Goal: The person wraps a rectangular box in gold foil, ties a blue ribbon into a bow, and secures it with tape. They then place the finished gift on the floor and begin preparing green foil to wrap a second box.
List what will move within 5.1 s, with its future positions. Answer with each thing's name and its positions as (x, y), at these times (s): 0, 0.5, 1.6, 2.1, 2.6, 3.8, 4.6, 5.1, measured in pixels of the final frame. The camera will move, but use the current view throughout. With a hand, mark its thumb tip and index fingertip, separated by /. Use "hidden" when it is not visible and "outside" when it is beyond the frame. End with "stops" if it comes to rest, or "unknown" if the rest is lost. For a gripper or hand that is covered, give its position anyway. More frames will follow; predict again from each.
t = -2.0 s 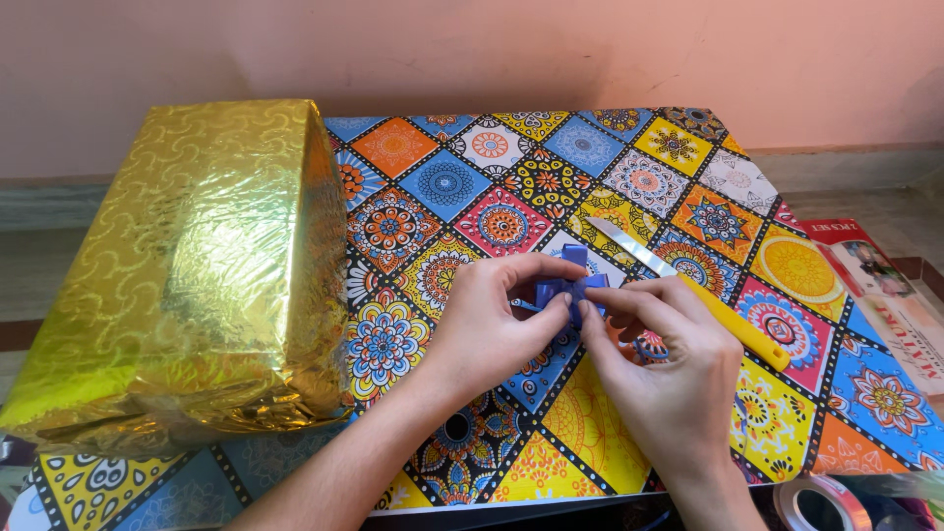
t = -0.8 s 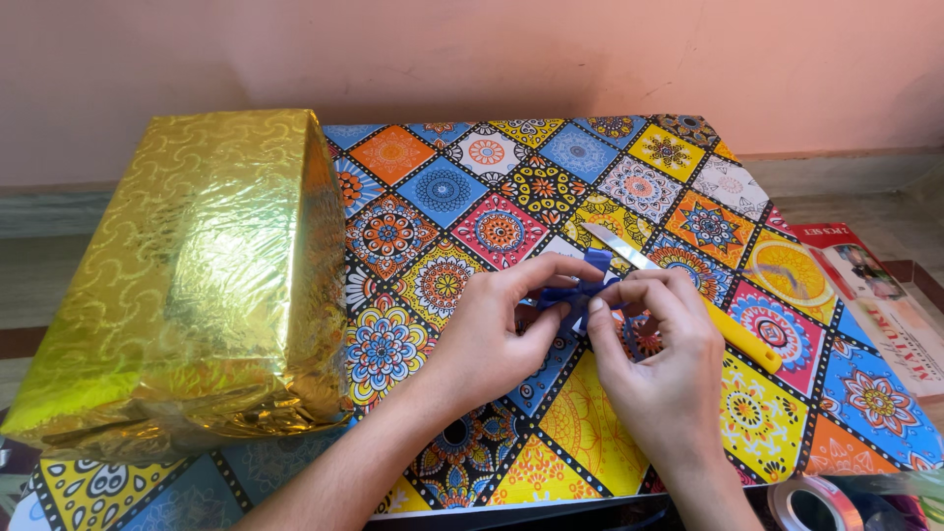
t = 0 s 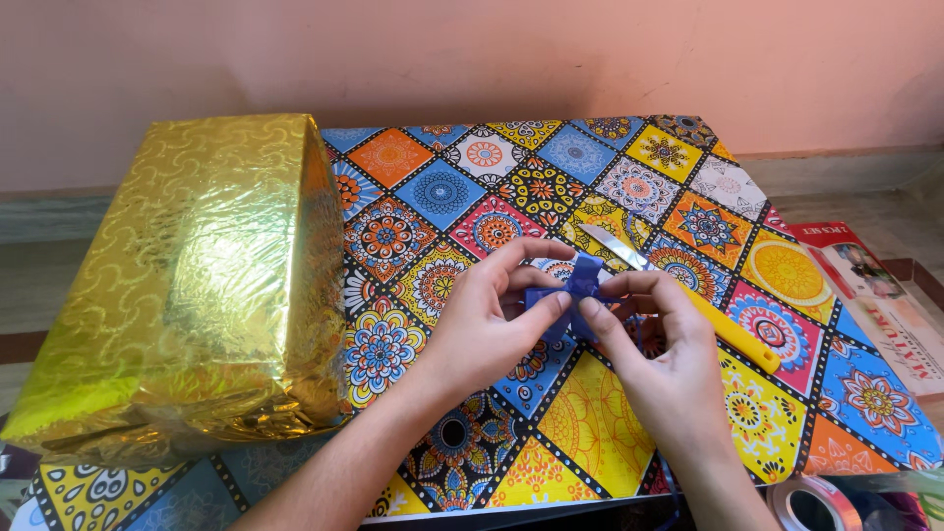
gold foil-wrapped box: (196, 285) (196, 285) (196, 285) (196, 285) (196, 285) (196, 285) (221, 322) (391, 313)
blue ribbon bow: (574, 296) (593, 294) (635, 281) (712, 320) hidden hidden hidden hidden
left hand: (566, 300)/(573, 255) (567, 299)/(569, 254) (572, 294)/(562, 284) (577, 303)/(572, 281) (543, 292)/(550, 287) (319, 265)/(383, 226) (55, 251)/(77, 201) (285, 258)/(302, 200)
right hand: (596, 309)/(607, 295) (596, 313)/(597, 294) (633, 303)/(623, 287) (617, 333)/(612, 296) (600, 408)/(606, 362) (406, 263)/(403, 211) (230, 196)/(234, 203) (408, 187)/(414, 197)

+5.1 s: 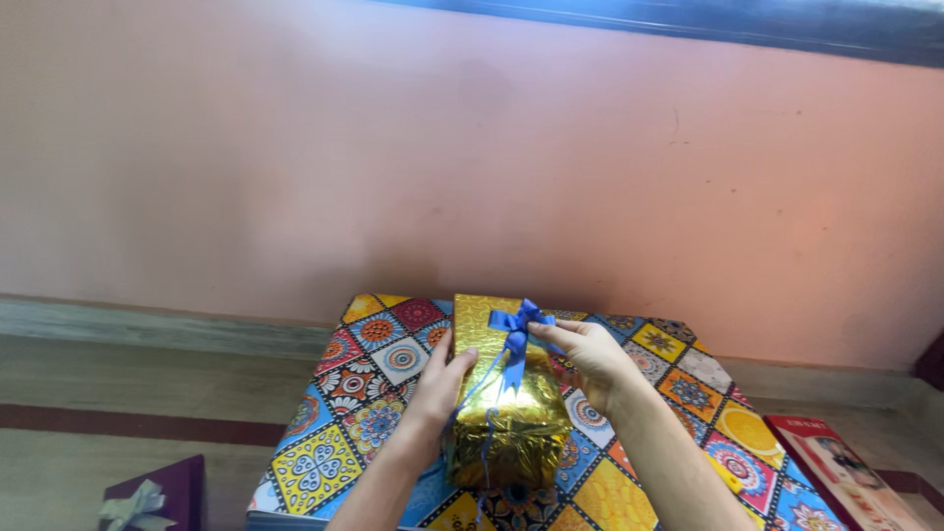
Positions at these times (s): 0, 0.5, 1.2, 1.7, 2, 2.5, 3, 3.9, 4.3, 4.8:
gold foil-wrapped box: (504, 395) (517, 401) (515, 407) (509, 405) (507, 403) (511, 404) (509, 395) (481, 378) (491, 384) (491, 384)
blue ribbon bow: (519, 323) (515, 315) (524, 310) (525, 310) (520, 308) (524, 305) (526, 311) (526, 311) (506, 315) (500, 312)
left hand: (473, 352)/(470, 326) (490, 353)/(475, 325) (494, 318)/(465, 309) (505, 318)/(479, 304) (505, 315)/(477, 300) (510, 317)/(473, 294) (475, 305)/(448, 306) (448, 365)/(427, 342) (474, 321)/(478, 292) (480, 328)/(476, 313)
right hand: (532, 325)/(528, 331) (526, 322)/(526, 325) (519, 317)/(525, 320) (511, 322)/(526, 316) (515, 325)/(540, 313) (513, 320)/(509, 329) (544, 336)/(552, 344) (523, 366)/(532, 363) (503, 318)/(487, 292) (493, 328)/(482, 312)

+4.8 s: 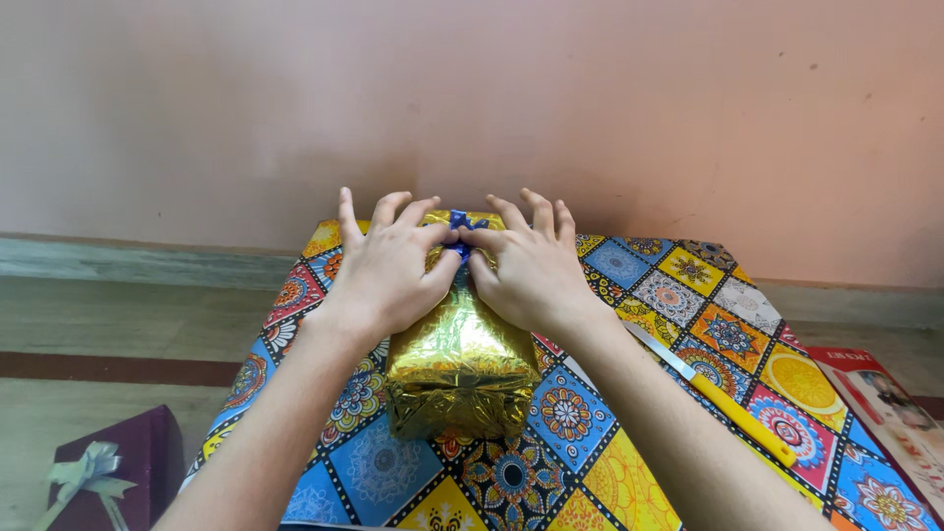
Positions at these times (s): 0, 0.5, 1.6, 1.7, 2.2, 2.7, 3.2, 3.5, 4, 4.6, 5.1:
blue ribbon bow: (463, 236) (454, 233) (443, 224) stops
yellow-handled knife: (708, 391) (708, 391) (708, 391) (708, 391) (708, 391) (708, 391) (708, 391) (708, 391) (708, 391) (708, 391) (695, 371)
roll of clear tape with red core: outside outside outside outside outside outside (749, 488) (706, 442) (648, 395) (644, 399) (651, 407)
left hand: (453, 259)/(451, 239) (451, 256)/(442, 238) outside/(793, 528) outside/(818, 522) outside/(807, 510) outside/(800, 502) (744, 440)/(748, 440) (695, 397)/(700, 391) (673, 404)/(651, 329) (656, 406)/(659, 377) (660, 399)/(656, 361)
right hand: (471, 258)/(458, 236) (470, 250)/(460, 222) (817, 529)/(821, 513) outside outside/(822, 525) (849, 528)/(831, 478) (773, 481)/(777, 428) (715, 401)/(707, 385) (659, 365)/(653, 358) (664, 368)/(658, 362) (684, 376)/(702, 365)

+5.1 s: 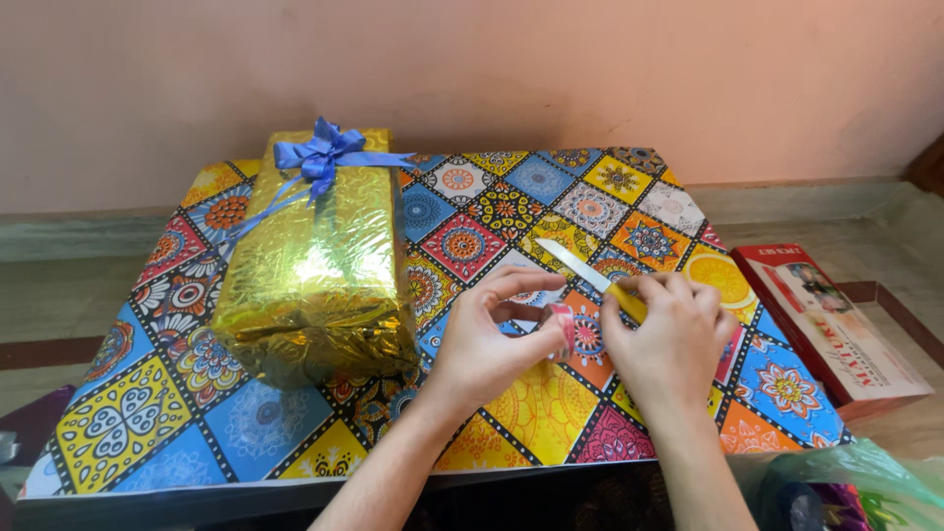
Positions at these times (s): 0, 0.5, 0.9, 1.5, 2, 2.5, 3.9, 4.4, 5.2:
yellow-handled knife: (611, 291) (605, 259) (593, 277) (563, 294) (559, 295) (551, 298) (579, 357) stops
roll of clear tape with red core: (559, 332) (533, 329) (541, 343) (534, 344) (535, 344) (539, 346) (599, 506) outside outside
left hand: (567, 322)/(567, 284) (530, 297)/(543, 286) (526, 303)/(540, 287) (526, 304)/(536, 288) (522, 300)/(535, 284) (533, 308)/(541, 280) (650, 529)/(545, 351) outside/(553, 384) (544, 479)/(500, 357)
right hand: (606, 297)/(625, 284) (610, 287)/(619, 256) (595, 295)/(603, 272) (573, 307)/(582, 291) (572, 306)/(578, 292) (570, 310)/(573, 296) (598, 442)/(604, 437) (593, 465)/(595, 393) (561, 399)/(554, 386)

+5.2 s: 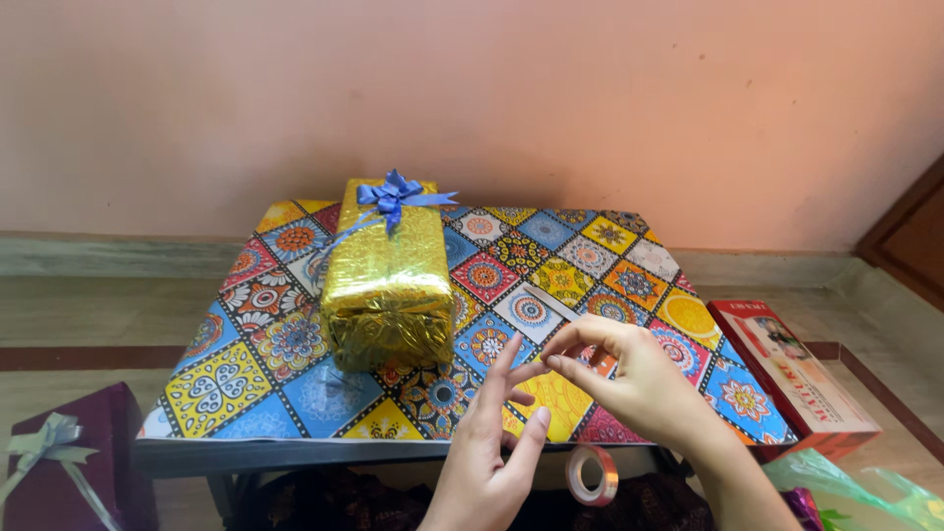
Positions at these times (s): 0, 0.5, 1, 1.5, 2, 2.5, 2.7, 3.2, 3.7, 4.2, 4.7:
blue ribbon bow: (392, 196) (392, 196) (392, 196) (376, 210) (387, 208) (387, 204) (382, 203) (385, 205) (378, 201) (374, 205) (369, 201)
left hand: (543, 413)/(514, 334) (380, 266)/(375, 248) (366, 257)/(357, 253) (381, 276)/(371, 277) stops
right hand: (555, 365)/(550, 360) (559, 274)/(539, 255) (446, 225)/(424, 213) (387, 226)/(380, 228) (390, 234)/(393, 237) (391, 229)/(397, 234) (389, 223)/(395, 231) (393, 234)/(401, 234) (392, 239)/(394, 232) (391, 198)/(389, 196) (386, 230)/(380, 229)

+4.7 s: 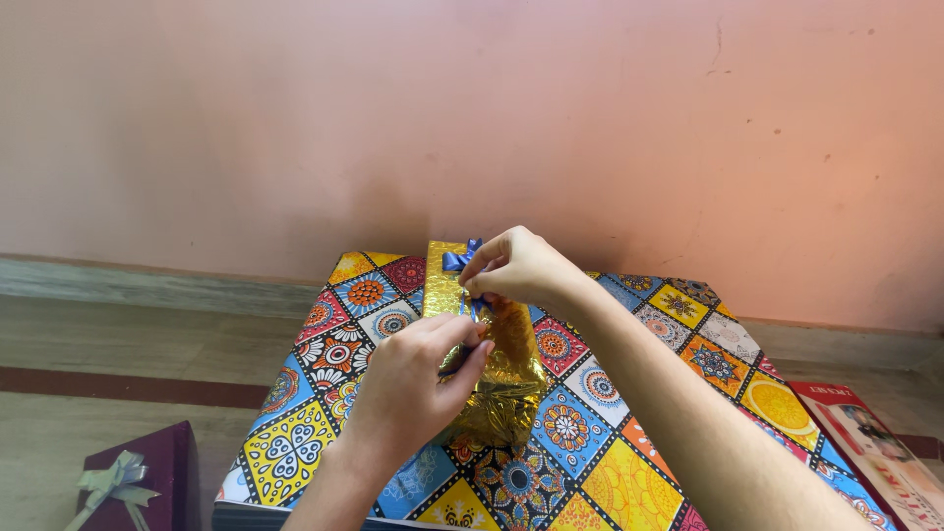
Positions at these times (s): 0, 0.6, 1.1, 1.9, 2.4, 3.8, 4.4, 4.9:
roll of clear tape with red core: hidden hidden hidden hidden outside (709, 520) (698, 490) (699, 497)
left hand: (486, 347)/(477, 345) (485, 346)/(475, 344) (485, 347)/(473, 345) (476, 350)/(468, 341) (512, 373)/(507, 350) (670, 484)/(665, 485) (680, 472)/(668, 460) (692, 485)/(663, 453)
right hand: (475, 290)/(467, 287) (466, 286)/(469, 285) (470, 301)/(468, 292) (485, 282)/(473, 277) (595, 367)/(590, 365) (698, 522)/(701, 477) (681, 463)/(671, 454) (688, 445)/(671, 441)

